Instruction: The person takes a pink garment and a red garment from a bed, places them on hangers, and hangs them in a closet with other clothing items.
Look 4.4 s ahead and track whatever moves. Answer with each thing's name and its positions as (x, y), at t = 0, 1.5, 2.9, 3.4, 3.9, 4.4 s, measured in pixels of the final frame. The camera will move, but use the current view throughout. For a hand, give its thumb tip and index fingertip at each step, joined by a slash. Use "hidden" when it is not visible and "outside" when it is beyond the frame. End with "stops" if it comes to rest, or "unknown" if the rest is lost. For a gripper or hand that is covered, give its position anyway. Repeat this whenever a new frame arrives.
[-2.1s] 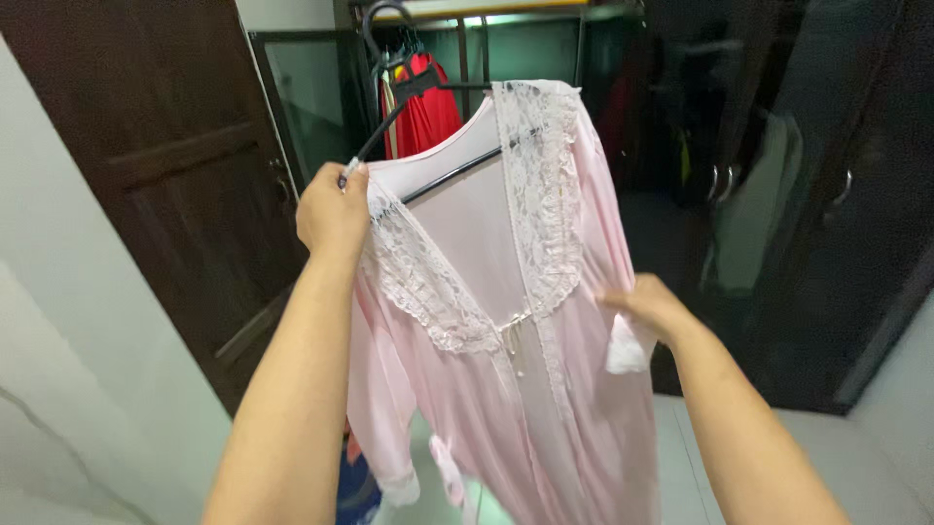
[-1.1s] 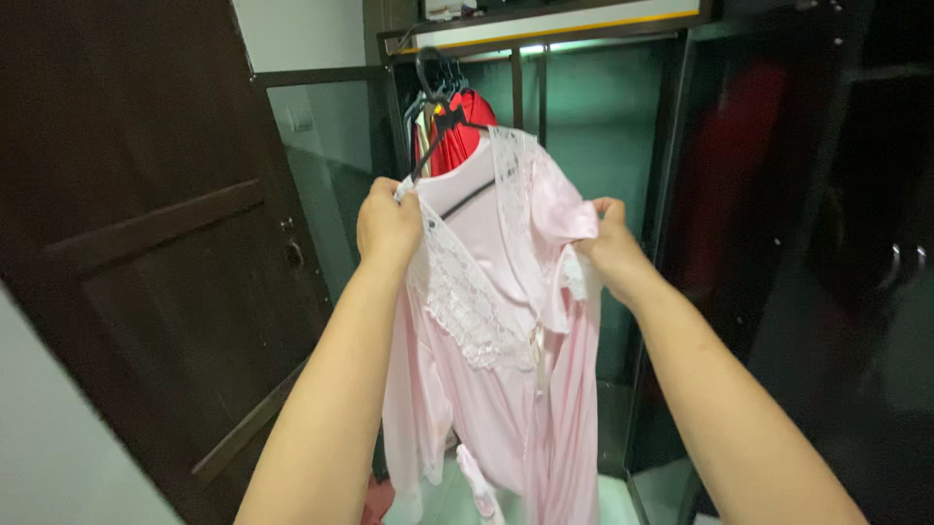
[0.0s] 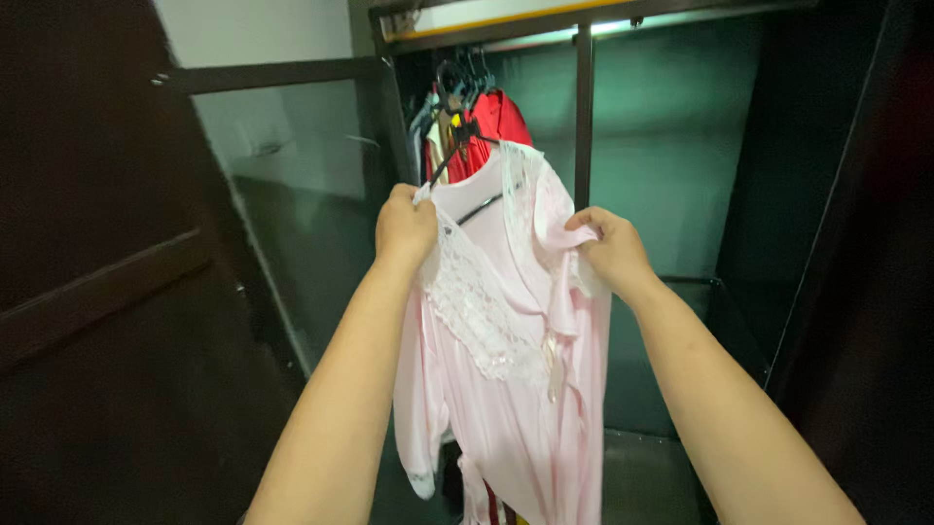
pale pink lace-trimmed robe on a black hanger: (508, 343) (501, 188) (508, 196) (493, 183) (509, 200) (499, 197)
left hand: (422, 203)/(419, 201) (478, 106)/(474, 106) (466, 132)/(460, 111) (471, 142)/(463, 108) (472, 166)/(476, 133) (469, 155)/(464, 120)
right hand: (580, 250)/(568, 234) (526, 168)/(524, 155) (516, 128)/(516, 116) (480, 133)/(486, 118) (515, 164)/(522, 156) (494, 171)/(500, 145)

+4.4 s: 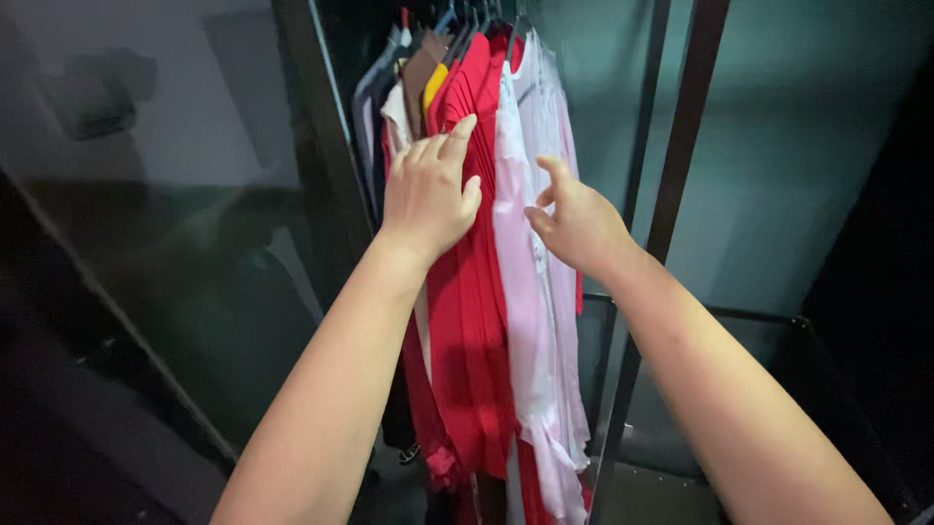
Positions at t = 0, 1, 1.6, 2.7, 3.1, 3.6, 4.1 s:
pale pink lace-trimmed robe on a black hanger: (540, 284) outside outside hidden hidden hidden hidden
left hand: (475, 183)/(466, 114) (308, 285)/(23, 19) unknown
right hand: (526, 217)/(537, 161) (494, 285)/(558, 67) unknown

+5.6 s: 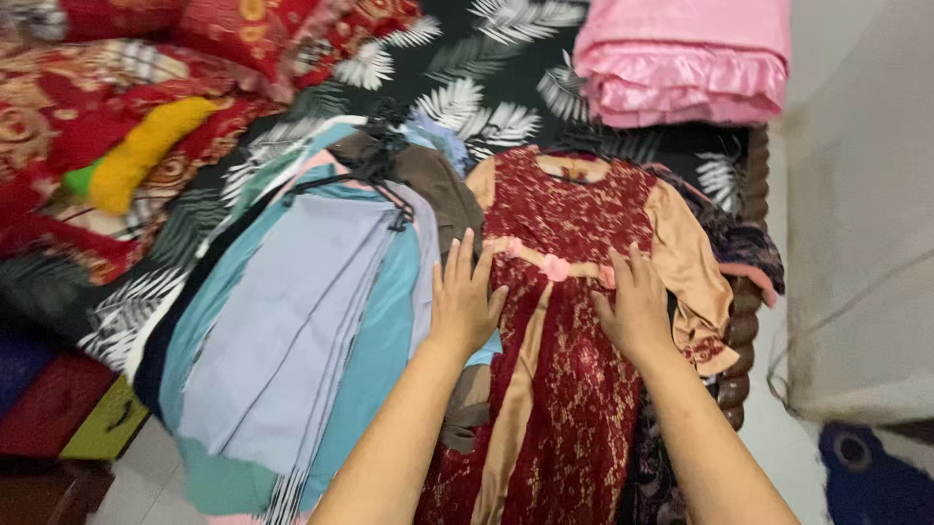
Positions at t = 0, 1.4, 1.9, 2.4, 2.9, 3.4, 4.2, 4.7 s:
red lace dress with gold sleeves on a black hanger: (562, 350) (572, 329) (568, 336) (562, 301) (555, 311) (569, 318) (560, 342) (566, 335)
left hand: (504, 293)/(491, 242) (556, 303)/(554, 300) (491, 263)/(494, 266) (515, 250)/(519, 245) (530, 274)/(533, 267) (539, 230)/(544, 232) (538, 257)/(533, 261) (530, 254)/(527, 252)
right hand: (594, 295)/(614, 247) (593, 305)/(599, 300) (582, 313)/(595, 303) (534, 279)/(559, 246) (578, 276)/(573, 259) (624, 274)/(622, 265) (569, 308)/(577, 281) (589, 306)/(597, 294)

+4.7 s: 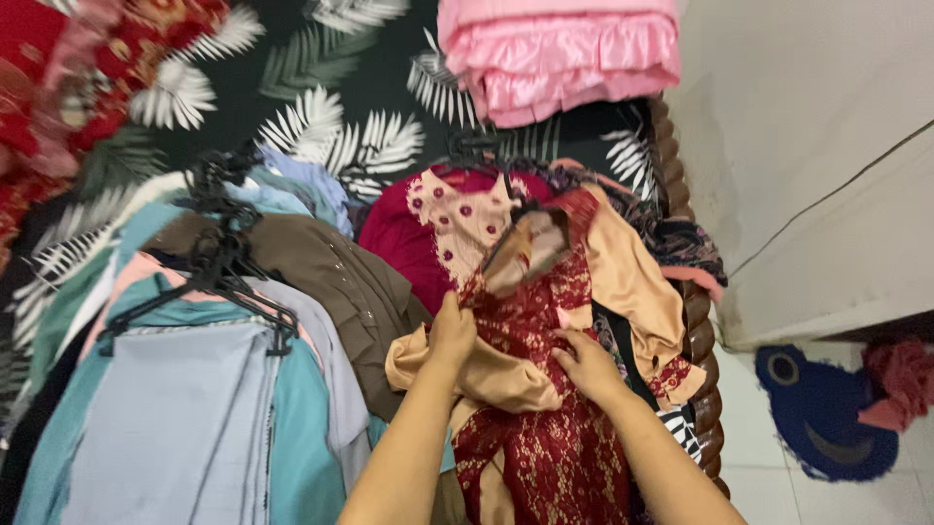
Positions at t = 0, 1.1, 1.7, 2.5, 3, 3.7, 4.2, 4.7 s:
red lace dress with gold sleeves on a black hanger: (540, 401) (558, 422) (573, 413) (627, 506) (604, 517) outside (620, 485) (637, 493)
left hand: (463, 309)/(457, 302) (422, 275)/(401, 273) (367, 296)/(351, 280) (533, 341)/(542, 316) (499, 307)/(493, 276) (543, 283)/(533, 253) (486, 240)/(470, 206) (652, 239)/(604, 204)
right hand: (553, 353)/(556, 330) (676, 201)/(679, 182) (725, 233)/(722, 215) (845, 230)/(832, 228) (801, 279)/(811, 258) (864, 299)/(931, 242) (891, 292)/(917, 252) outside

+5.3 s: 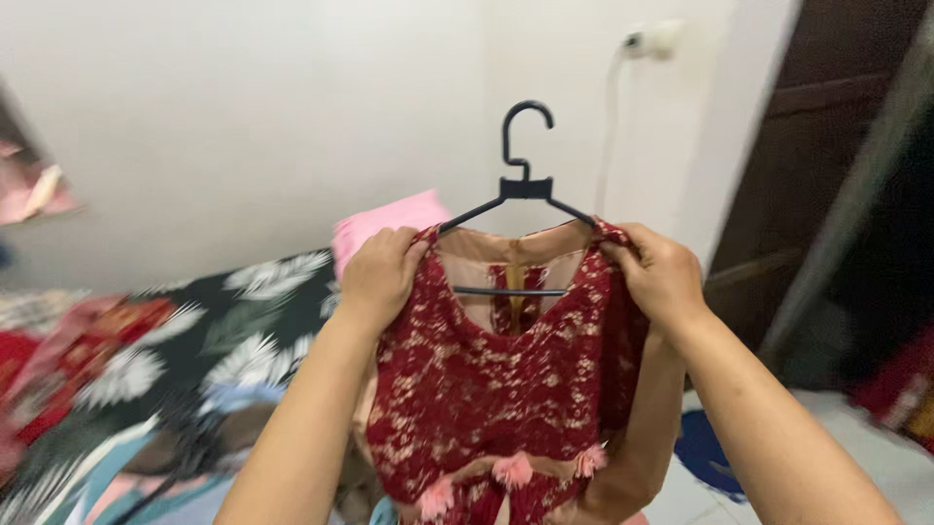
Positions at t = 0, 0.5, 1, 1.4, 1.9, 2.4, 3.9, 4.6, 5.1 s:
red lace dress with gold sleeves on a black hanger: (504, 416) (593, 452) outside outside outside outside outside outside outside
left hand: (422, 245)/(415, 239) (529, 237)/(522, 231) (820, 280)/(763, 251) outside outside outside outside outside outside
right hand: (608, 247)/(606, 230) (779, 273)/(782, 254) outside outside unknown

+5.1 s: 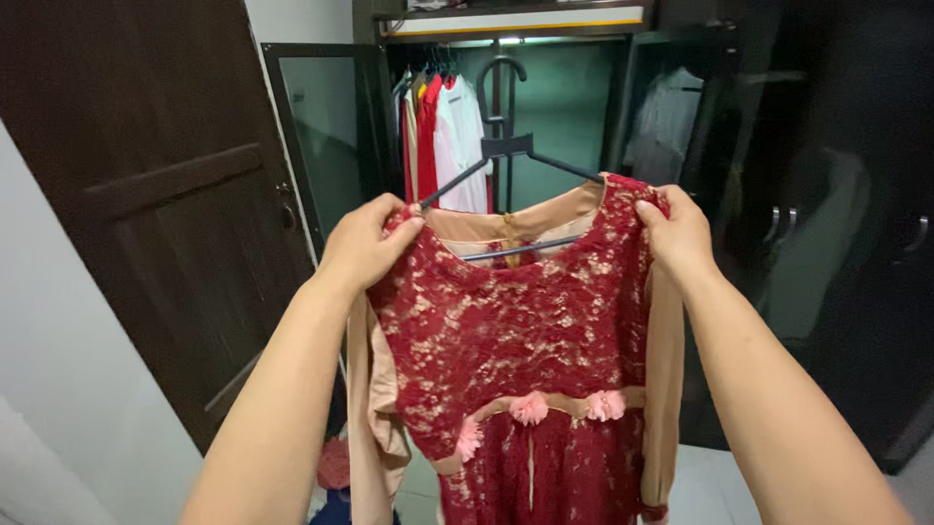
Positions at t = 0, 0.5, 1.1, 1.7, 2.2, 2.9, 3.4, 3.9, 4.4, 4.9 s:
pale pink lace-trimmed robe on a black hanger: (461, 157) (461, 157) (461, 157) (461, 157) (461, 157) (461, 157) (432, 109) (445, 143) (450, 152) (432, 157)
red lace dress with gold sleeves on a black hanger: (518, 372) (464, 274) (442, 205) (440, 173) (449, 155) (460, 139) (456, 133) (466, 152) (468, 163) (464, 160)
left hand: (418, 222)/(406, 215) (402, 139)/(396, 146) (411, 114)/(407, 121) (418, 96)/(415, 103) (435, 90)/(431, 95) (451, 80)/(448, 86) (433, 83)/(427, 65) (446, 138)/(448, 135) (455, 158)/(451, 159) (428, 145)/(426, 150)
right hand: (639, 202)/(641, 200) (536, 221)/(541, 221) (471, 168)/(471, 159) (464, 147)/(472, 130) (461, 130)/(466, 117) (457, 105)/(459, 100) (452, 88)/(452, 75) (466, 129)/(475, 119) (468, 163)/(474, 160) (469, 149)/(476, 144)

